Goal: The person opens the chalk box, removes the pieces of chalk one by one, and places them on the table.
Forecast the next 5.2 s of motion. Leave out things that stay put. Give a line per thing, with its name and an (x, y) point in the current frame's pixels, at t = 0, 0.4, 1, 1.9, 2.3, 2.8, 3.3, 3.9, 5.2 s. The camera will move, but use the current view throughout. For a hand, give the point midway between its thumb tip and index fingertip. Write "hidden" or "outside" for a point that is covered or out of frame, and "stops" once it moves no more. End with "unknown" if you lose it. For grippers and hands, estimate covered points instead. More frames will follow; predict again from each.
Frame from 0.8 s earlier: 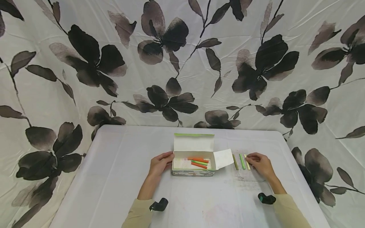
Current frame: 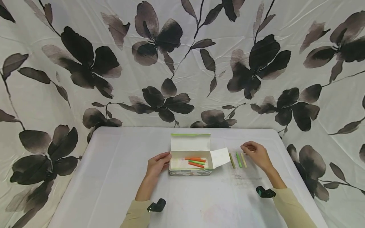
orange chalk stick: (196, 165) (196, 165) (196, 165) (196, 165) (196, 165) (194, 165) (195, 162) (207, 149) (247, 148)
right hand: (236, 146) (229, 141) (210, 144) (188, 162) (188, 164) (189, 165) (188, 161) (201, 146) (241, 145)

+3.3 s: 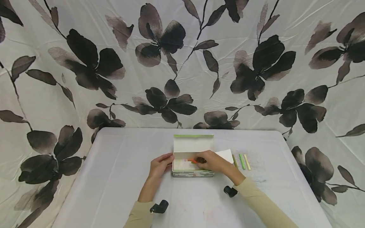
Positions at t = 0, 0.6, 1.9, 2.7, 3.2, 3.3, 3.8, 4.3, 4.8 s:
orange chalk stick: (197, 163) (210, 150) (250, 150) (254, 161) stops
right hand: (190, 162) (203, 147) (244, 147) (247, 158) (246, 156) (246, 154) (241, 147) (228, 144) (210, 147)

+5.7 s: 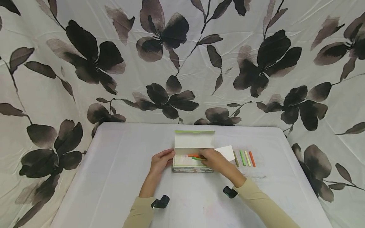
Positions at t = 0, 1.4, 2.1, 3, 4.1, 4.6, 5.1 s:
orange chalk stick: (198, 156) (199, 160) (200, 163) (219, 146) (251, 147) (257, 157) (257, 159)
right hand: (194, 159) (195, 161) (193, 162) (212, 145) (245, 145) (250, 154) (250, 157)

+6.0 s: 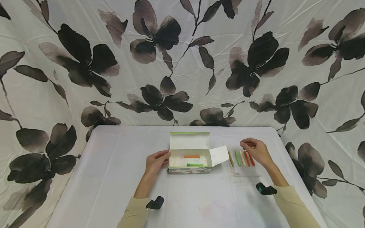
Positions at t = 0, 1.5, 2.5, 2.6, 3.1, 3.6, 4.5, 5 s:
green chalk stick: (194, 165) (194, 165) (194, 166) (195, 166) (197, 158) (209, 150) (237, 153) (241, 164)
right hand: (235, 143) (192, 156) (188, 166) (188, 166) (189, 157) (202, 149) (231, 152) (235, 161)

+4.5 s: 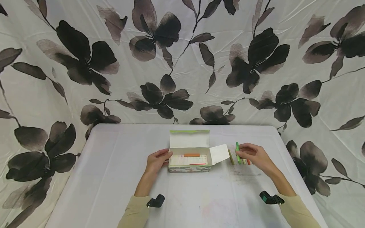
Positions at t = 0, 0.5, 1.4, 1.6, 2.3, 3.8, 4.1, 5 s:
green chalk stick: (238, 151) (241, 162) (236, 175) stops
right hand: (231, 150) (235, 160) (230, 173) (230, 173) (232, 154) (194, 153) (188, 158) (188, 166)

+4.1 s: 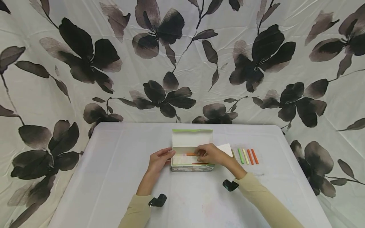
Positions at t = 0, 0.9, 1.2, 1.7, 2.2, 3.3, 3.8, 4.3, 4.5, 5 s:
red chalk stick: (200, 163) (198, 164) (198, 163) (203, 155) (215, 151) (244, 162) (249, 174) (247, 177) stops
right hand: (191, 156) (191, 164) (191, 162) (194, 152) (207, 146) (238, 156) (241, 167) (239, 170) (240, 167) (238, 154)

